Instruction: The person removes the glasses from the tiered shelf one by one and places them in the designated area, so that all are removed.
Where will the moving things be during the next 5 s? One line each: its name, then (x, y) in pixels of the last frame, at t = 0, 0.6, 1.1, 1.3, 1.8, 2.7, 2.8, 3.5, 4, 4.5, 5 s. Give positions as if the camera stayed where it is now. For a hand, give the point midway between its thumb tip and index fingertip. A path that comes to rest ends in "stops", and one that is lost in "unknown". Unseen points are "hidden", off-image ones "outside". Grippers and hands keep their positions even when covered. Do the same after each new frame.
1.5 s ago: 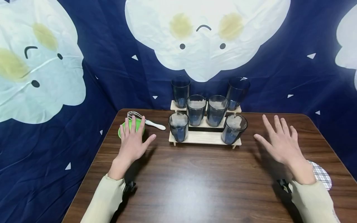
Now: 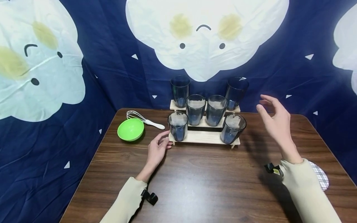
smoky blue drinking glass: (235, 94) (235, 94) (235, 94) (235, 94) (235, 94) (235, 93) (235, 94) (238, 94) (244, 96) (253, 98) (258, 102)
right hand: (256, 100) (246, 90) (243, 83) (240, 81) (236, 80) (233, 82) (233, 82) (237, 82) (244, 85) (253, 87) (258, 92)

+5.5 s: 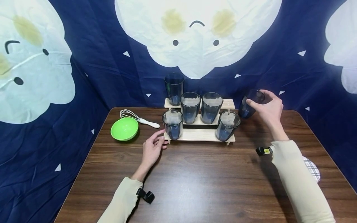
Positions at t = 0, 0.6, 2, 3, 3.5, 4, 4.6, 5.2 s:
smoky blue drinking glass: (250, 104) (248, 108) (245, 110) stops
right hand: (250, 95) (248, 99) (246, 103) (251, 99) (250, 92) (241, 90) (226, 91) (214, 95)

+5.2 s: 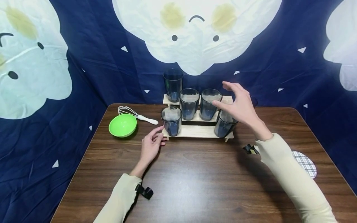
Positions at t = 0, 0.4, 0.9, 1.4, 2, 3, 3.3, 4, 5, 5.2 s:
smoky blue drinking glass: (210, 105) (210, 105) (210, 105) (210, 105) (210, 105) (214, 99) (215, 95) (217, 90) (234, 91) (241, 91)
right hand: (214, 92) (210, 94) (207, 96) (205, 96) (205, 96) (209, 89) (210, 85) (212, 79) (232, 78) (240, 77)

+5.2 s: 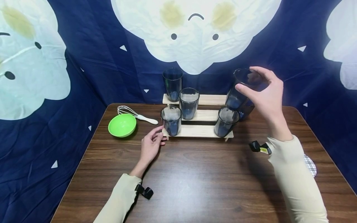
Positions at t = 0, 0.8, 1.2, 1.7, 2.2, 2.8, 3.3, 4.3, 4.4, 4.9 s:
smoky blue drinking glass: (242, 90) (262, 96) (268, 100) (270, 105) (271, 107) (269, 109) (266, 109) stops
right hand: (240, 76) (258, 82) (264, 88) (269, 94) (270, 98) (269, 101) (266, 101) (265, 101) (265, 102) (275, 98)

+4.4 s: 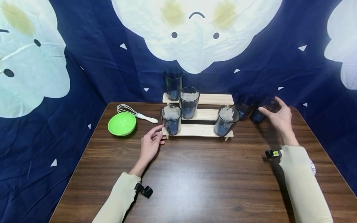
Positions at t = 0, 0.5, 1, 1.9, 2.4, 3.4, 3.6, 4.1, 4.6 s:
smoky blue drinking glass: (226, 121) (226, 121) (226, 121) (226, 121) (226, 121) (226, 120) (226, 120) (234, 118) (250, 114)
right hand: (265, 101) (275, 98) (266, 96) (236, 107) (227, 113) (223, 114) (223, 114) (230, 111) (248, 106)

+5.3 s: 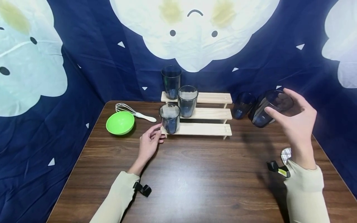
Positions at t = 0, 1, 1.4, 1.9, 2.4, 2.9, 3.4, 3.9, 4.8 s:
smoky blue drinking glass: (269, 109) (289, 108) (290, 110) (287, 113) (283, 114) (282, 115) (281, 115) (281, 113) (280, 112)
right hand: (272, 101) (291, 99) (292, 102) (292, 105) (288, 107) (286, 108) (283, 109) (282, 107) (283, 105)

